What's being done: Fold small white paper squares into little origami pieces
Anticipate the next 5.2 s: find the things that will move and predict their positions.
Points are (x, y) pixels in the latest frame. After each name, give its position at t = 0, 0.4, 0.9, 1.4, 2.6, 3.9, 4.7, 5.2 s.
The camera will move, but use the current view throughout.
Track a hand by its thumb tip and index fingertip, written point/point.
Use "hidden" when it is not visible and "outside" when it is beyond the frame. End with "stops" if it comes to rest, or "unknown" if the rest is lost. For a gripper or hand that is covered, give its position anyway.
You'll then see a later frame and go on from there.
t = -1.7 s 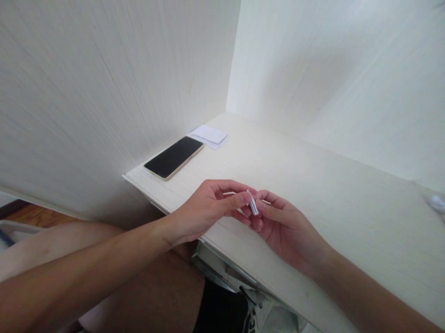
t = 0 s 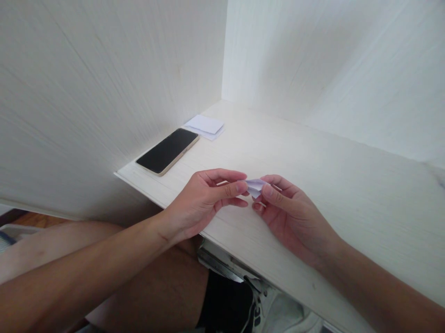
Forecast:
small folded white origami paper: (254, 188) (256, 184) (252, 185) (251, 186) (256, 190) (248, 196) (247, 183) (242, 194)
left hand: (249, 183)/(247, 177) (248, 179)/(248, 177) (245, 180)/(246, 177) (247, 181)/(244, 178) (254, 189)/(259, 185) (245, 199)/(245, 182) (244, 173)/(246, 175) (246, 187)/(229, 185)
right hand: (258, 183)/(260, 182) (264, 178)/(263, 181) (261, 181)/(260, 181) (258, 182)/(258, 181) (247, 194)/(249, 192) (255, 192)/(262, 192) (253, 188)/(259, 184) (244, 201)/(252, 191)

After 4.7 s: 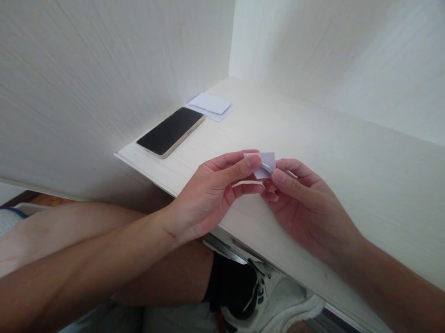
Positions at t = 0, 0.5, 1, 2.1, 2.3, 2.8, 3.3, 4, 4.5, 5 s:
small folded white origami paper: (264, 165) (258, 177) (255, 184) (264, 179) (263, 177) (260, 182) (255, 184) (250, 189) (248, 186) (250, 190)
left hand: (261, 153)/(263, 156) (264, 168)/(243, 166) (261, 172)/(250, 166) (257, 173)/(266, 164) (251, 175)/(261, 167) (250, 183)/(255, 172) (251, 187)/(255, 175) (243, 191)/(249, 175) (249, 185)/(247, 175) (253, 190)/(249, 178)
right hand: (271, 170)/(277, 167) (260, 185)/(269, 174) (251, 200)/(255, 184) (268, 181)/(273, 171) (270, 177)/(273, 169) (267, 182)/(275, 177) (261, 185)/(269, 181) (253, 193)/(259, 186) (249, 190)/(255, 185) (252, 191)/(252, 185)

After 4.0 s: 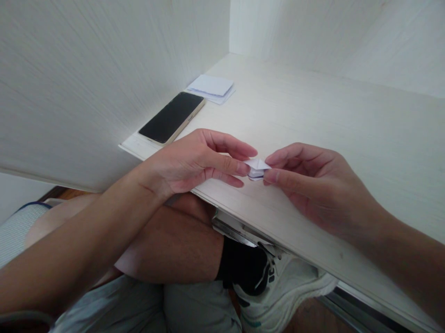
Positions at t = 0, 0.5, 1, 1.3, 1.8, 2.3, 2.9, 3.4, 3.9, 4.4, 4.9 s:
small folded white origami paper: (257, 168) (255, 166) (257, 170) (258, 170) (257, 171) (256, 169) (260, 167) (261, 167) (260, 167) (264, 166) (267, 164)
left hand: (250, 171)/(255, 154) (256, 165)/(254, 155) (261, 170)/(255, 157) (262, 172)/(257, 159) (265, 174)/(256, 161) (272, 167)/(257, 161) (263, 166)/(261, 157) (273, 166)/(261, 161) (272, 166)/(260, 161) (273, 161)/(266, 155) (282, 161)/(271, 155)
right hand: (261, 172)/(268, 164) (256, 170)/(263, 164) (259, 170)/(260, 165) (258, 169)/(261, 167) (257, 174)/(257, 168) (250, 173)/(254, 165) (253, 172)/(259, 161) (252, 168)/(262, 159) (257, 167)/(265, 161) (268, 162)/(275, 158) (272, 157)/(277, 154)

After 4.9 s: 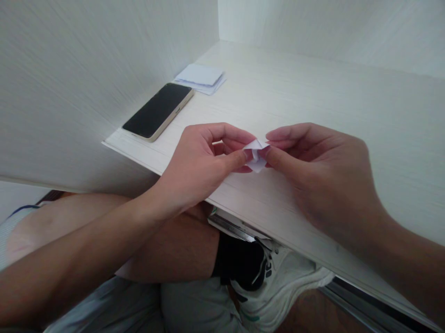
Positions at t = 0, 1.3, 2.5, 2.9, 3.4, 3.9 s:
small folded white origami paper: (257, 154) (251, 137) (244, 153) stops
left hand: (272, 150)/(260, 144) (258, 140)/(254, 126) (239, 160)/(237, 163) (238, 160)/(236, 166) (238, 159)/(235, 161) (232, 157)/(232, 163)
right hand: (262, 147)/(267, 143) (255, 151)/(255, 149) (254, 157)/(244, 159) (263, 154)/(249, 166) (260, 153)/(251, 159) (258, 154)/(250, 163)

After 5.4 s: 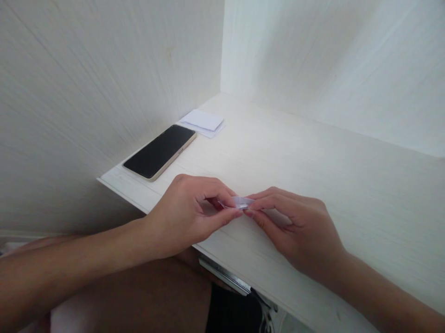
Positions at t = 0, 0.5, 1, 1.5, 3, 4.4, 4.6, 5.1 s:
small folded white origami paper: (241, 203) (243, 203) (241, 204) (242, 212) (240, 219) (253, 224) (253, 224) (257, 220)
left hand: (241, 209)/(239, 211) (241, 208)/(244, 210) (239, 206)/(239, 209) (235, 212)/(234, 222) (242, 221)/(242, 223) (244, 230)/(260, 239) (243, 231)/(262, 246) (248, 219)/(272, 216)
right hand: (252, 208)/(244, 215) (248, 205)/(246, 212) (252, 207)/(248, 217) (249, 220)/(244, 218) (254, 211)/(250, 224) (255, 230)/(265, 245) (256, 227)/(263, 240) (264, 228)/(261, 226)

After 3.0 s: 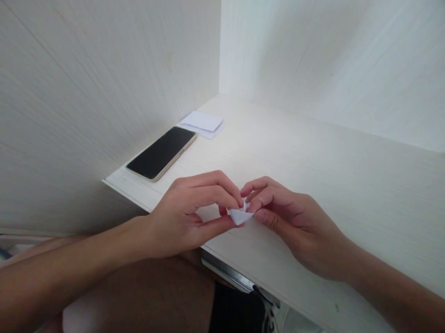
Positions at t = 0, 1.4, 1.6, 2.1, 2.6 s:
small folded white origami paper: (240, 215) (252, 219) (251, 219) (255, 215) hidden
left hand: (241, 217)/(241, 218) (244, 225)/(258, 232) (243, 226)/(260, 238) (247, 214)/(269, 210) unknown
right hand: (253, 207)/(249, 219) (254, 224)/(263, 238) (254, 222)/(261, 234) (261, 221)/(260, 220) unknown

